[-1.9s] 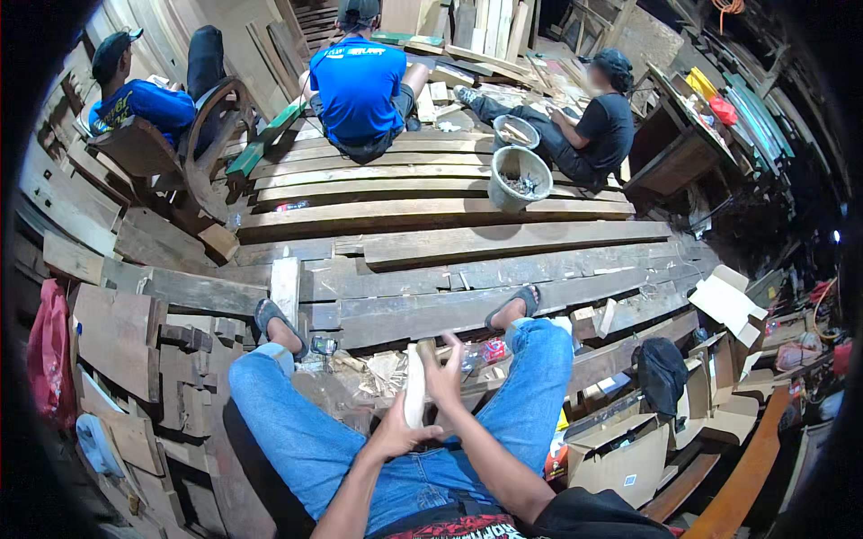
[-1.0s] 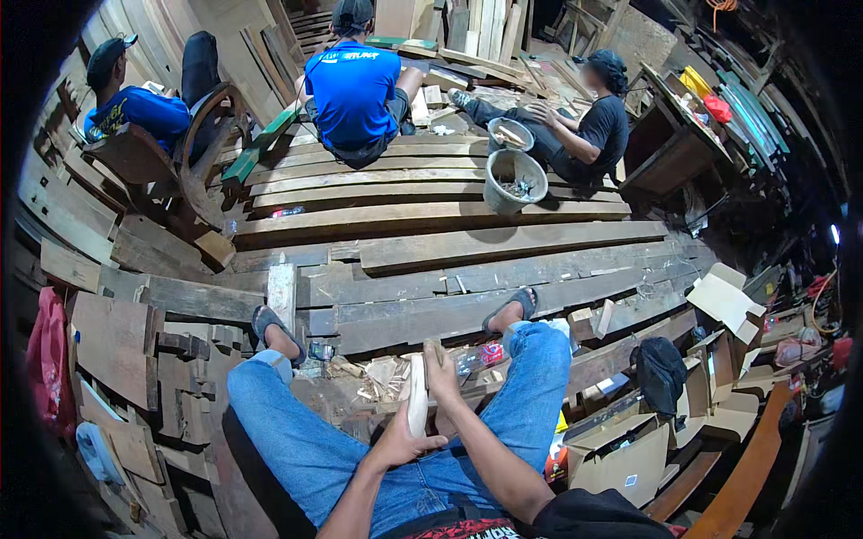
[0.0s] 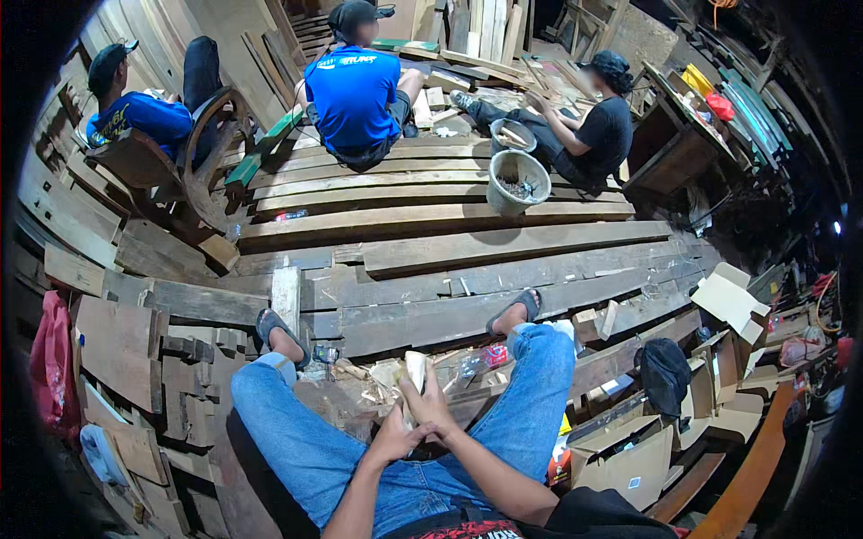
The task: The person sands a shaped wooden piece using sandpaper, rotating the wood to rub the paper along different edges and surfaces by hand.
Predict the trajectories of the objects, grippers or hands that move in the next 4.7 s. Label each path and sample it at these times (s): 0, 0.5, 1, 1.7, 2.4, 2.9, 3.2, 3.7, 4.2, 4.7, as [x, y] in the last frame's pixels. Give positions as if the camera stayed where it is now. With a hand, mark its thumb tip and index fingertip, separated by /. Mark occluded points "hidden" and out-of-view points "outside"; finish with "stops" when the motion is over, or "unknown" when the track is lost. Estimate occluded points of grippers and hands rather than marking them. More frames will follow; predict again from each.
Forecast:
pale shaped wooden piece: [414, 383] [401, 377] [399, 373] [398, 380] [420, 397] [410, 395] [412, 393] [402, 383] [404, 387] [412, 394]
folded brown sandpaper: [403, 380] [404, 381] [409, 383] [407, 386] [427, 359] [412, 373] [416, 371] [405, 391] [411, 386] [420, 363]
left hand: [434, 423]/[415, 397] [405, 392]/[405, 399] [403, 394]/[406, 397] [415, 406]/[408, 403] [440, 427]/[422, 409] [433, 423]/[418, 400] [437, 422]/[417, 402] [421, 413]/[413, 401] [421, 413]/[412, 406] [430, 422]/[416, 406]
right hand: [404, 380]/[425, 362] [406, 384]/[410, 366] [405, 378]/[412, 372] [404, 381]/[414, 384] [425, 354]/[436, 363] [410, 369]/[425, 378] [412, 367]/[425, 375] [405, 385]/[420, 392] [408, 382]/[419, 390] [414, 361]/[426, 372]

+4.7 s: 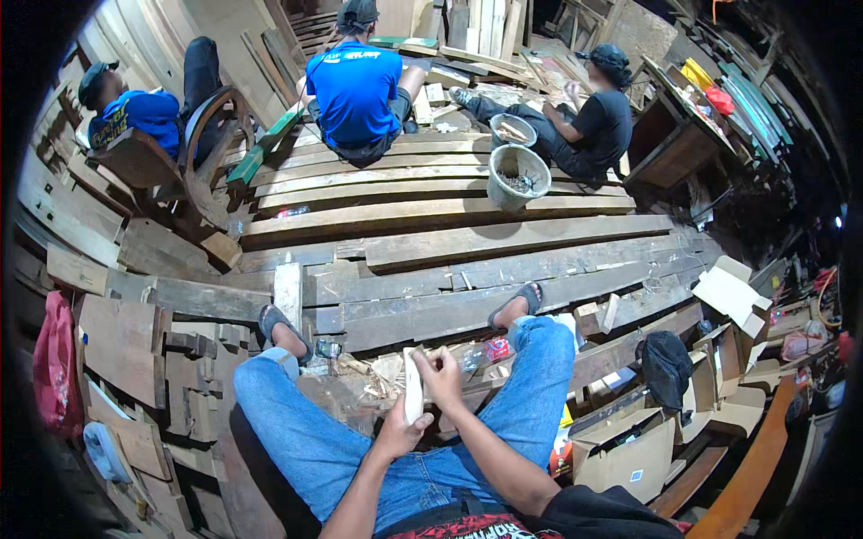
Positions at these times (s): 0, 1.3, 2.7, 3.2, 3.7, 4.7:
folded brown sandpaper: [421, 357] [413, 374] [434, 347] [414, 364] [423, 358] [420, 378]
right hand: [415, 355]/[426, 366] [411, 363]/[415, 380] [433, 344]/[413, 355] [414, 361]/[407, 370] [421, 356]/[416, 368] [423, 366]/[411, 377]

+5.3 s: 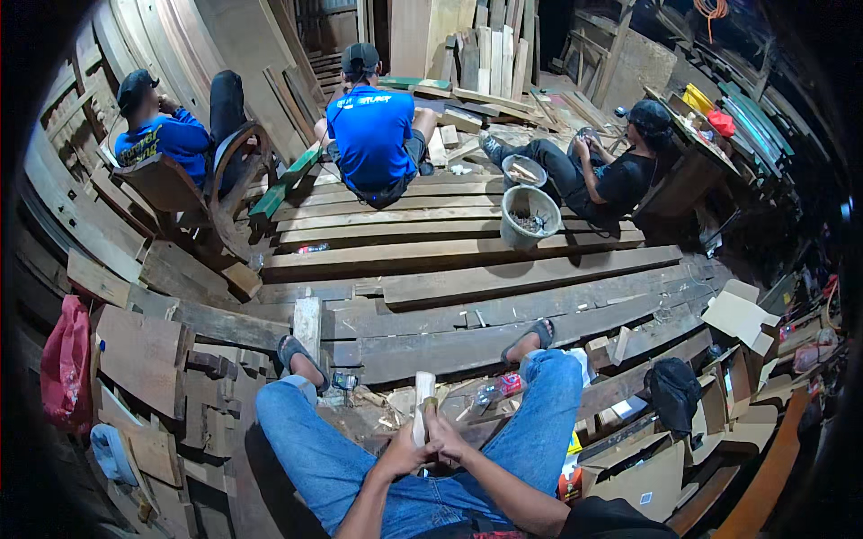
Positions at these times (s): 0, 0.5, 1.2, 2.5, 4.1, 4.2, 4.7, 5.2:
folded brown sandpaper: [430, 407] [438, 388] [422, 412] [429, 395] [441, 380] [433, 386] [431, 396] [421, 406]
left hand: [445, 444]/[433, 426] [442, 462]/[434, 442] [441, 456]/[431, 426] [453, 457]/[436, 421] [457, 461]/[442, 422] [451, 461]/[437, 425] [453, 460]/[436, 421] [442, 451]/[426, 418]
right hand: [432, 406]/[429, 399] [438, 386]/[437, 382] [422, 411]/[428, 396] [425, 397]/[439, 377] [437, 383]/[449, 365] [431, 388]/[442, 375] [427, 399]/[436, 380] [415, 416]/[426, 387]

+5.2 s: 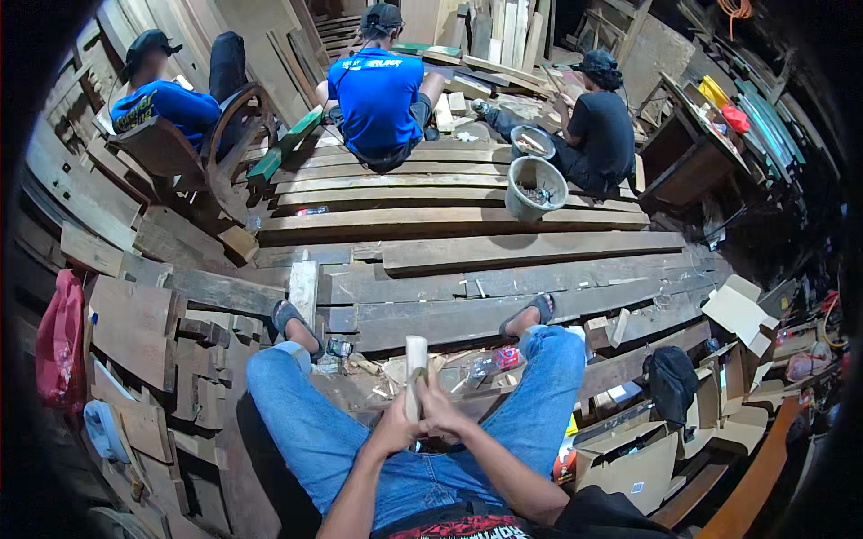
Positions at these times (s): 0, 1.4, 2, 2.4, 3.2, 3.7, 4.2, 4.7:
pale shaped wooden piece: [414, 377] [423, 376] [422, 383] [421, 388] [421, 388] [415, 375] [412, 377] [428, 390]
folded brown sandpaper: [419, 377] [419, 383] [425, 369] [432, 355] [433, 356] [415, 382] [416, 374] [443, 348]
left hand: [439, 426]/[424, 391] [449, 430]/[431, 393] [449, 432]/[437, 395] [448, 428]/[432, 397] [438, 421]/[432, 410] [432, 415]/[421, 401] [434, 415]/[421, 399] [448, 431]/[437, 402]
right hand: [413, 387]/[425, 358] [418, 378]/[447, 354] [422, 367]/[448, 346] [427, 358]/[449, 341] [413, 376]/[438, 354] [415, 378]/[433, 357] [412, 372]/[426, 348] [430, 359]/[446, 343]

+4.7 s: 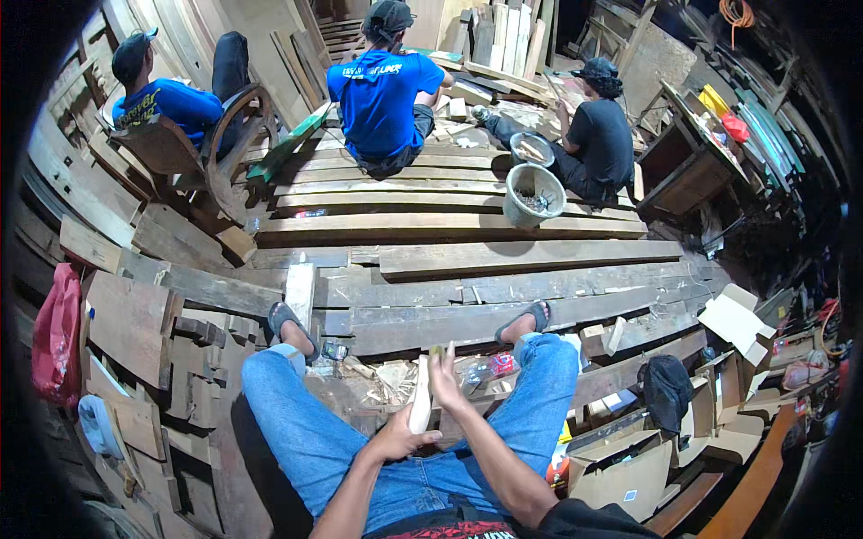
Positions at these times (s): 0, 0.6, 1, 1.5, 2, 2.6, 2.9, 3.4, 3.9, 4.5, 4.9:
pale shaped wooden piece: [421, 396] [423, 395] [418, 385] [416, 380] [423, 387] [417, 382] [416, 383] [425, 384] [431, 382] stops
folded brown sandpaper: [437, 354] [445, 347] [466, 358] [456, 386] [453, 369] [446, 377] [443, 377] [445, 374] [454, 369] [445, 372] [454, 366]
left hand: [440, 436]/[430, 408] [447, 435]/[434, 402] [436, 411]/[430, 401] [433, 411]/[427, 406] [435, 420]/[429, 411] [422, 400]/[414, 376] [416, 396]/[409, 371] [432, 410]/[430, 385] [435, 407]/[424, 381] [421, 398]/[423, 410] [432, 407]/[428, 403]
right hand: [424, 365]/[440, 350] [443, 362]/[450, 358] [464, 353]/[462, 345] [434, 389]/[441, 386] [437, 366]/[436, 370] [428, 379]/[431, 367] [425, 381]/[426, 367] [432, 374]/[427, 379] [443, 365]/[433, 370] [429, 373]/[428, 373] [443, 361]/[437, 364]

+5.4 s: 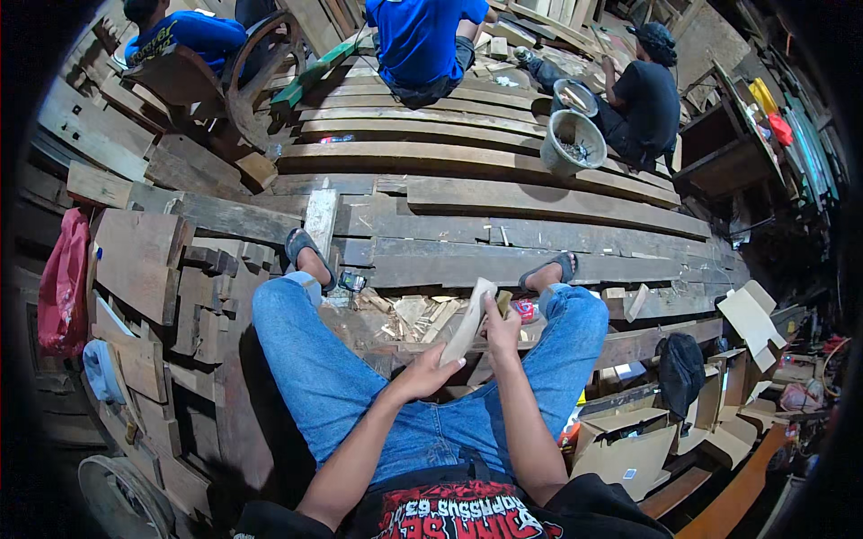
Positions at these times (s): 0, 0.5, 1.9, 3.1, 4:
pale shaped wooden piece: [467, 326] [470, 319] [459, 323] [433, 331] [398, 331]
folded brown sandpaper: [503, 303] [517, 301] [485, 327] [452, 334] [461, 319]
left hand: [464, 360]/[460, 351] [450, 351]/[442, 340] [446, 343]/[438, 325] [435, 343]/[428, 308] [388, 307]/[401, 313]
right hand: [488, 296]/[484, 308] [493, 294]/[510, 277] [445, 325]/[463, 312] [423, 342]/[433, 313] [443, 319]/[446, 329]

